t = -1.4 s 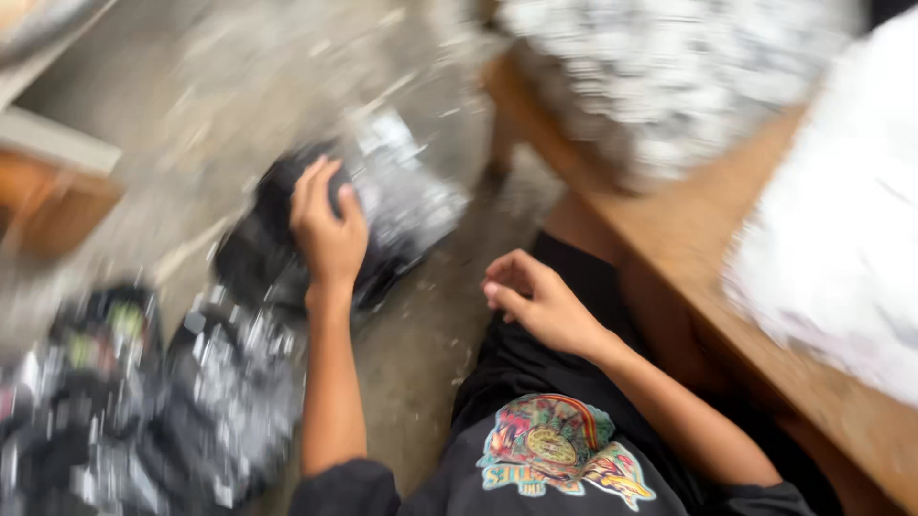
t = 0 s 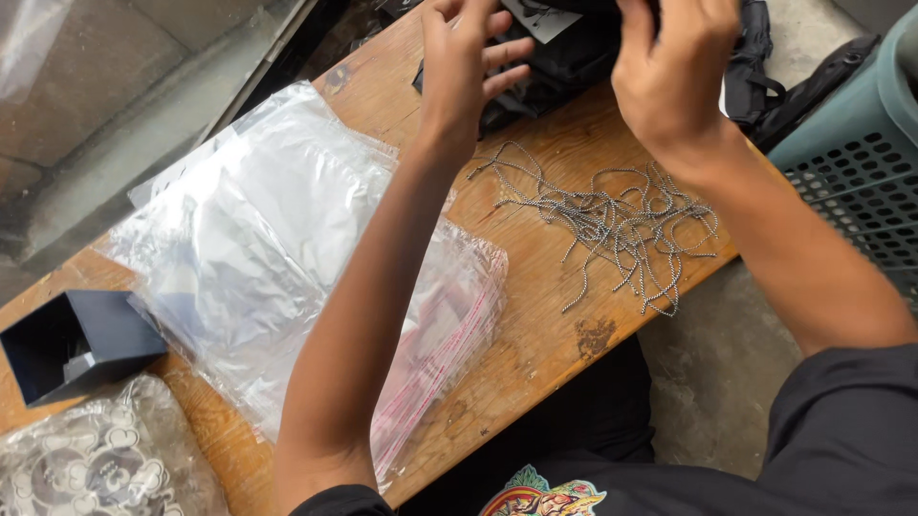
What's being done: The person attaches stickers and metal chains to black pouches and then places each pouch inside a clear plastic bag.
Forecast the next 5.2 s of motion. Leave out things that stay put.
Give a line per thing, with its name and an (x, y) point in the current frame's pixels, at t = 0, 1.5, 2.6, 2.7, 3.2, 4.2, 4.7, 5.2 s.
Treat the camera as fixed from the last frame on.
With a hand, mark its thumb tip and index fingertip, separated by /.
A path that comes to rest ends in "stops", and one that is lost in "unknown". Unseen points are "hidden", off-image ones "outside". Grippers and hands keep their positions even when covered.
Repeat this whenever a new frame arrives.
black pouch with white cartoon print: (552, 22) (330, 242) (342, 295) stops
metal ball chain: hidden hidden (530, 197) (537, 180) (498, 246) (230, 399) (108, 469) (395, 292)
brown and white cartoon sticker tag: hidden hidden hidden hidden hidden outside outside (318, 326)
left hand: outside/(477, 1) (252, 405)/(274, 343) (510, 186)/(522, 164) (527, 185)/(535, 168) (431, 270)/(430, 274) outside outside (313, 320)/(297, 333)

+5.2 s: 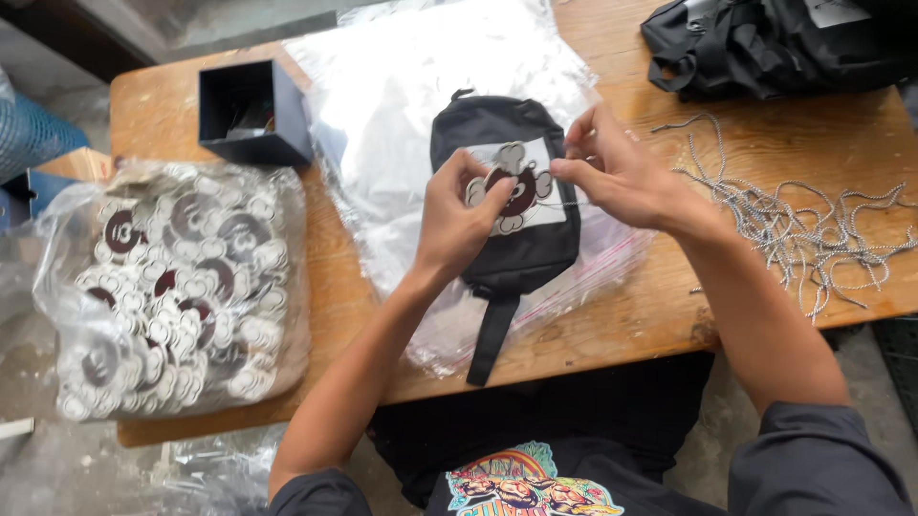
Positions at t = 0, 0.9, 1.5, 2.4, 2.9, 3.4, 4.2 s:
metal ball chain: (562, 202) (524, 203) (570, 252) (586, 192) (610, 183) hidden hidden
brown and white cartoon sticker tag: (509, 189) (516, 195) (524, 199) (533, 196) (570, 184) (583, 182) hidden
left hand: (508, 181)/(487, 187) (514, 219)/(503, 233) (517, 224)/(511, 240) (528, 242)/(515, 249) (517, 334)/(483, 323) (498, 265)/(505, 266) (518, 270)/(518, 270)
right hand: (554, 165)/(570, 146) (535, 199)/(534, 192) (543, 205)/(532, 201) (609, 150)/(617, 151) (619, 147)/(624, 144) (537, 244)/(545, 235) (528, 246)/(523, 263)

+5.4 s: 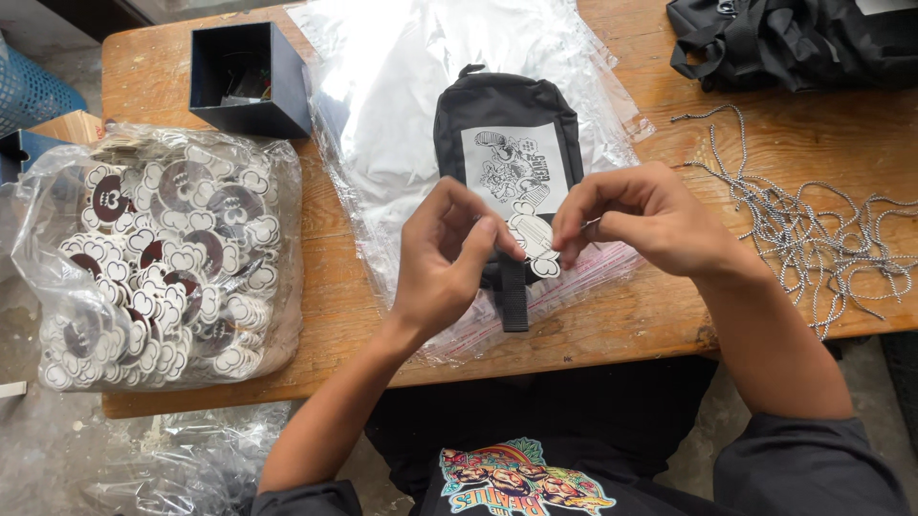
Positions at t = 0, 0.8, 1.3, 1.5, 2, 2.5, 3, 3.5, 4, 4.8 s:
metal ball chain: (585, 225) (520, 205) (513, 211) (513, 213) (518, 221) (526, 232) (524, 237) (518, 237) (519, 239) (517, 230)
brown and white cartoon sticker tag: (534, 238) (527, 214) stops
left hand: (495, 219)/(495, 224) (511, 206)/(514, 196) (511, 213)/(512, 210) (512, 215)/(512, 213) (518, 218)/(517, 219) (518, 219)/(523, 223) (519, 225)/(530, 221) (508, 220)/(517, 230) (510, 226)/(519, 234) (502, 216)/(509, 215)
right hand: (590, 229)/(565, 237) (539, 202)/(536, 188) (517, 214)/(510, 200) (517, 212)/(510, 203) (525, 210)/(516, 209) (531, 212)/(539, 223) (534, 202)/(538, 210) (525, 214)/(531, 222) (527, 212)/(535, 222) (531, 201)/(528, 206)

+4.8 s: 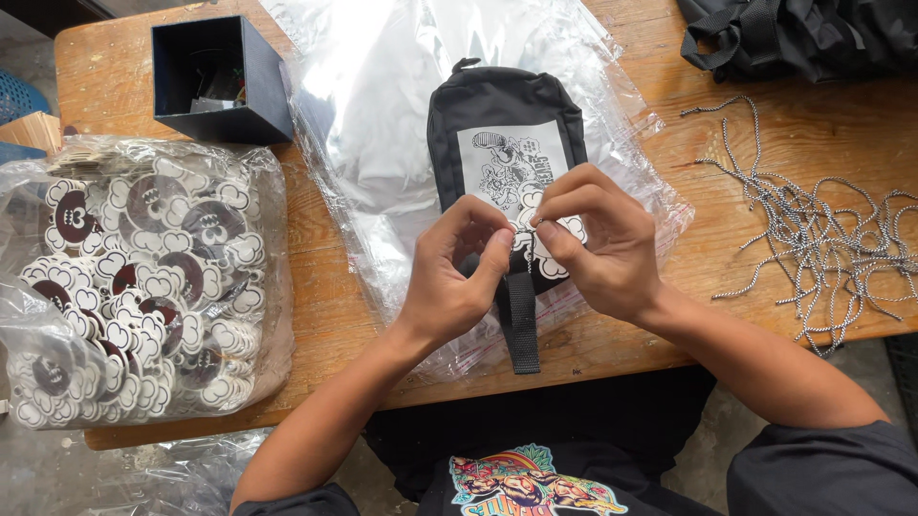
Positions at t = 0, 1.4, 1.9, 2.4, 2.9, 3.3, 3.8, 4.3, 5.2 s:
metal ball chain: (526, 247) (520, 247) (519, 252) (524, 264) (528, 252) (523, 253) (525, 247) (519, 254) (512, 265)
left hand: (509, 231)/(517, 230) (512, 227)/(490, 231) (516, 229)/(487, 245) (513, 232)/(475, 245) (519, 237)/(486, 226) (513, 242)/(485, 224) (513, 236)/(477, 232) (517, 233)/(513, 215) (498, 254)/(502, 256)
right hand: (542, 216)/(538, 221) (522, 220)/(522, 211) (520, 221)/(512, 215) (522, 243)/(515, 236) (527, 222)/(521, 229) (522, 224)/(518, 234) (525, 223)/(523, 227) (529, 218)/(529, 239) (535, 235)/(538, 237)

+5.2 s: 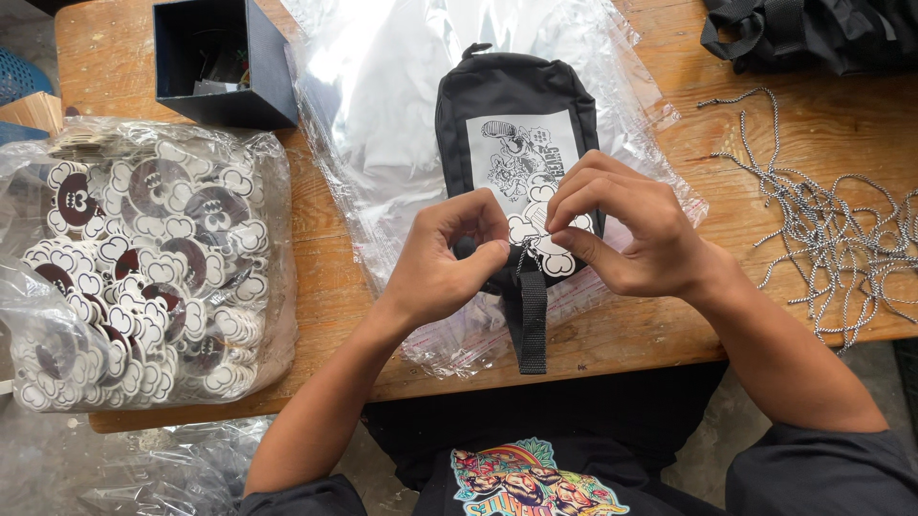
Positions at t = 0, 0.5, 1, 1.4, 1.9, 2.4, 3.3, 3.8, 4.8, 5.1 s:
brown and white cartoon sticker tag: (549, 229) (553, 243) (548, 258) (557, 260) (513, 249) (506, 196) (489, 198) (489, 198) (512, 178) (518, 180)
left hand: (508, 246)/(511, 248) (504, 262)/(503, 264) (531, 350)/(496, 313) (527, 349)/(492, 309) (538, 347)/(507, 324) (522, 354)/(495, 322) (160, 61)/(164, 61) (165, 20)/(182, 13) (527, 231)/(506, 147) (526, 228)/(520, 139)
right hand: (547, 227)/(550, 230) (548, 267)/(566, 211) (553, 228)/(544, 216) (578, 205)/(559, 232) (526, 209)/(519, 173) (516, 165)/(503, 145) (241, 32)/(246, 26) unknown

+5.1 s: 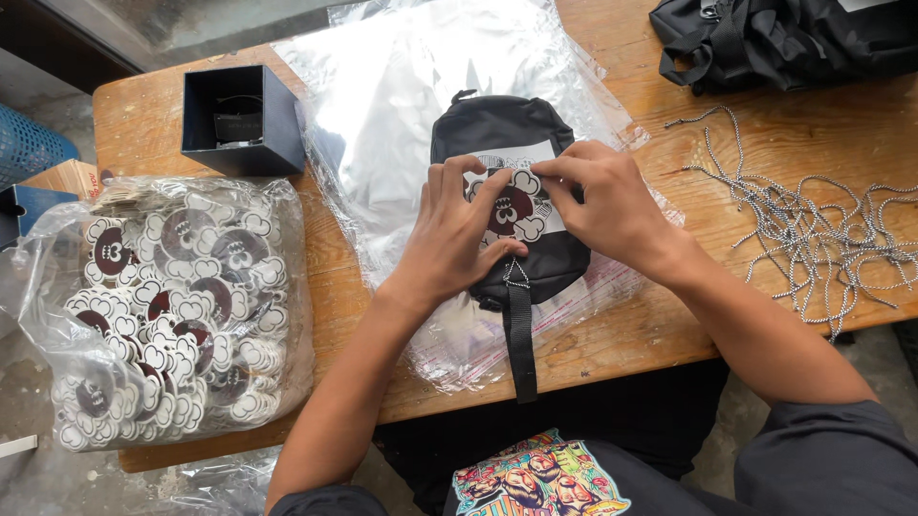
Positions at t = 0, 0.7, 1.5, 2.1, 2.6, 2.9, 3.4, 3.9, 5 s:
black pouch with white cartoon print: (508, 198) (505, 199) (515, 165) (508, 164) (643, 243) (642, 243) (681, 292) (647, 290) (516, 227)
metal ball chain: (515, 272) (515, 272) (534, 271) (547, 251) (696, 311) (686, 305) (757, 365) (718, 348) hidden
brown and white cartoon sticker tag: (511, 208) (505, 215) (522, 190) (518, 180) (649, 252) (644, 251) (694, 306) (658, 290) hidden
small black label: (542, 188) (536, 204) (560, 168) (551, 163) (678, 231) (673, 231) (722, 280) (686, 269) hidden
clear plastic bag: (466, 179) (466, 179) (466, 179) (466, 179) (466, 179) (466, 179) (453, 198) (473, 194) (478, 185)
left hand: (523, 250)/(509, 172) (524, 248)/(507, 167) (495, 195)/(494, 173) (503, 181)/(487, 177) (502, 287)/(486, 280) (495, 321)/(464, 320) (506, 299)/(490, 299) (505, 277)/(499, 274) (562, 277)/(565, 252)
right hand: (549, 179)/(534, 174) (506, 214)/(579, 140) (526, 187)/(570, 119) (519, 198)/(544, 201) (648, 257)/(681, 228) (648, 261)/(680, 231) (720, 328)/(732, 279) (679, 315)/(688, 276) (556, 256)/(563, 247)

